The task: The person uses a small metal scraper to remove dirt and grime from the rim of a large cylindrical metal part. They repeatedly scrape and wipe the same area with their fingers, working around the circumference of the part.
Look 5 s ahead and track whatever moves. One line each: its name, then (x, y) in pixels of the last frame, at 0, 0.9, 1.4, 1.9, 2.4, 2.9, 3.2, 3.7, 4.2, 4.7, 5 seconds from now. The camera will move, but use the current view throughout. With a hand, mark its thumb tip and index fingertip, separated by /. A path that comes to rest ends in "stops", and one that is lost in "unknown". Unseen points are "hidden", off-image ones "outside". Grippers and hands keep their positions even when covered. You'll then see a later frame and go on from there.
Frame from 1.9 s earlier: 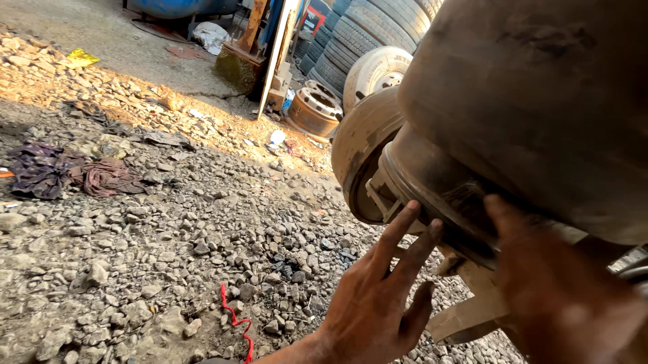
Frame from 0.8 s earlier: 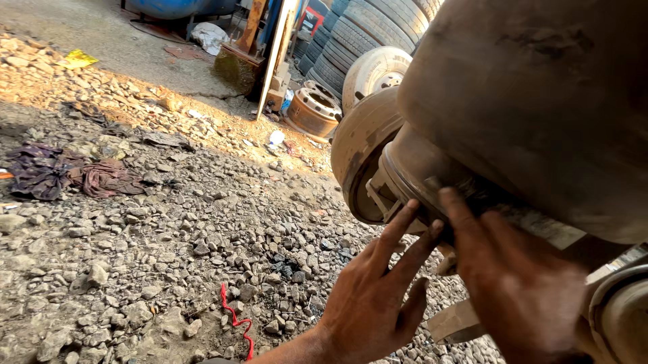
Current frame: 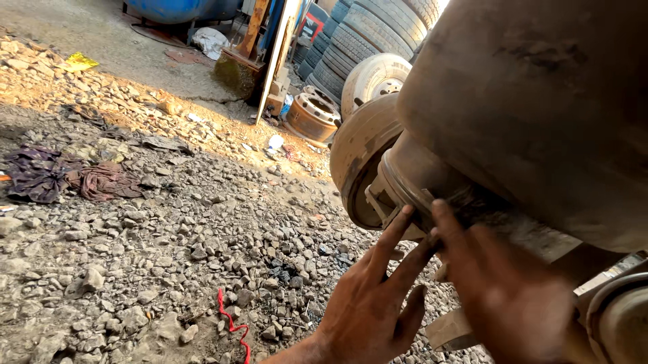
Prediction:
small metal scraper: (429, 196) (492, 199) (473, 195) (457, 188) (430, 207) (463, 231) (482, 244) (500, 219) (501, 199) (478, 188) (441, 200)
right hand: (465, 240)/(454, 199) (513, 255)/(498, 223) (489, 245)/(481, 215) (495, 241)/(480, 203) (472, 243)/(452, 208) (466, 252)/(458, 219) (498, 262)/(505, 251) (519, 250)/(540, 235) (503, 237)/(506, 215) (500, 233)/(496, 205) (465, 238)/(461, 207)

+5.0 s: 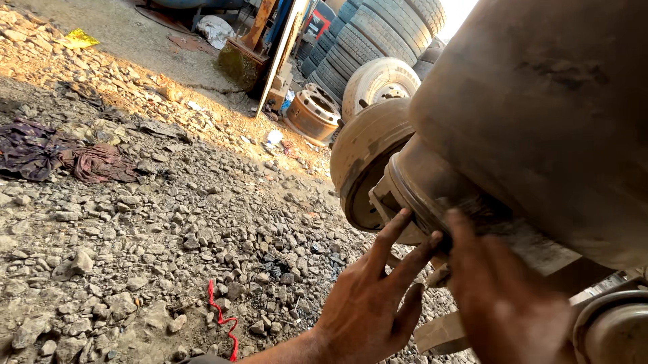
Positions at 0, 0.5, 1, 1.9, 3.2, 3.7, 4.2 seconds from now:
small metal scraper: (444, 204) (445, 200) (443, 206) (448, 211) (479, 189) (454, 193) (455, 195)
left hand: (418, 290)/(432, 234) (416, 289)/(433, 233) (415, 287)/(424, 228) (416, 285)/(408, 266) (421, 306)/(432, 231) (422, 301)/(432, 229) (424, 300)/(433, 228)
right hand: (465, 244)/(464, 212) (476, 236)/(471, 208) (475, 254)/(465, 219) (485, 250)/(475, 222) (489, 247)/(489, 206) (482, 244)/(470, 203) (486, 248)/(476, 211)

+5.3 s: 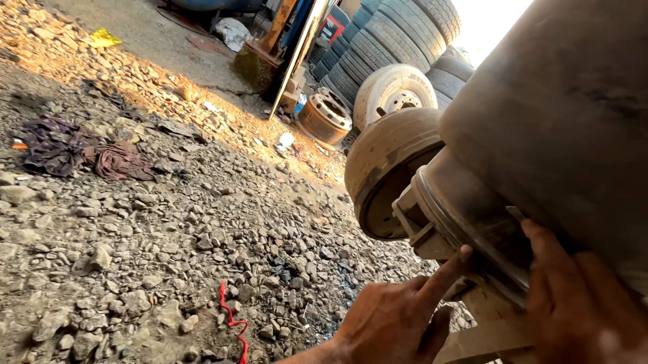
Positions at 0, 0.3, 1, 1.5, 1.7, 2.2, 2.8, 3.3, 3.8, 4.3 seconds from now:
small metal scraper: (515, 213) (494, 232) (450, 271) (440, 250) (452, 251) (505, 191) (470, 198) (492, 193) (485, 210) (494, 199)
left hand: (443, 318)/(456, 247) (444, 318)/(456, 245) (450, 297)/(447, 281) (439, 270)/(429, 263) (442, 262)/(433, 255) (497, 195)/(486, 184) (471, 193)/(457, 194) (477, 200)/(468, 203) (481, 200)/(468, 200) (480, 209)/(477, 200)
right hand: (544, 273)/(534, 240) (494, 283)/(487, 262) (444, 312)/(466, 270) (429, 321)/(453, 296) (422, 329)/(434, 307) (414, 327)/(413, 317) (431, 326)/(432, 313) (410, 316)/(413, 306) (404, 317)/(405, 307) (614, 257)/outside

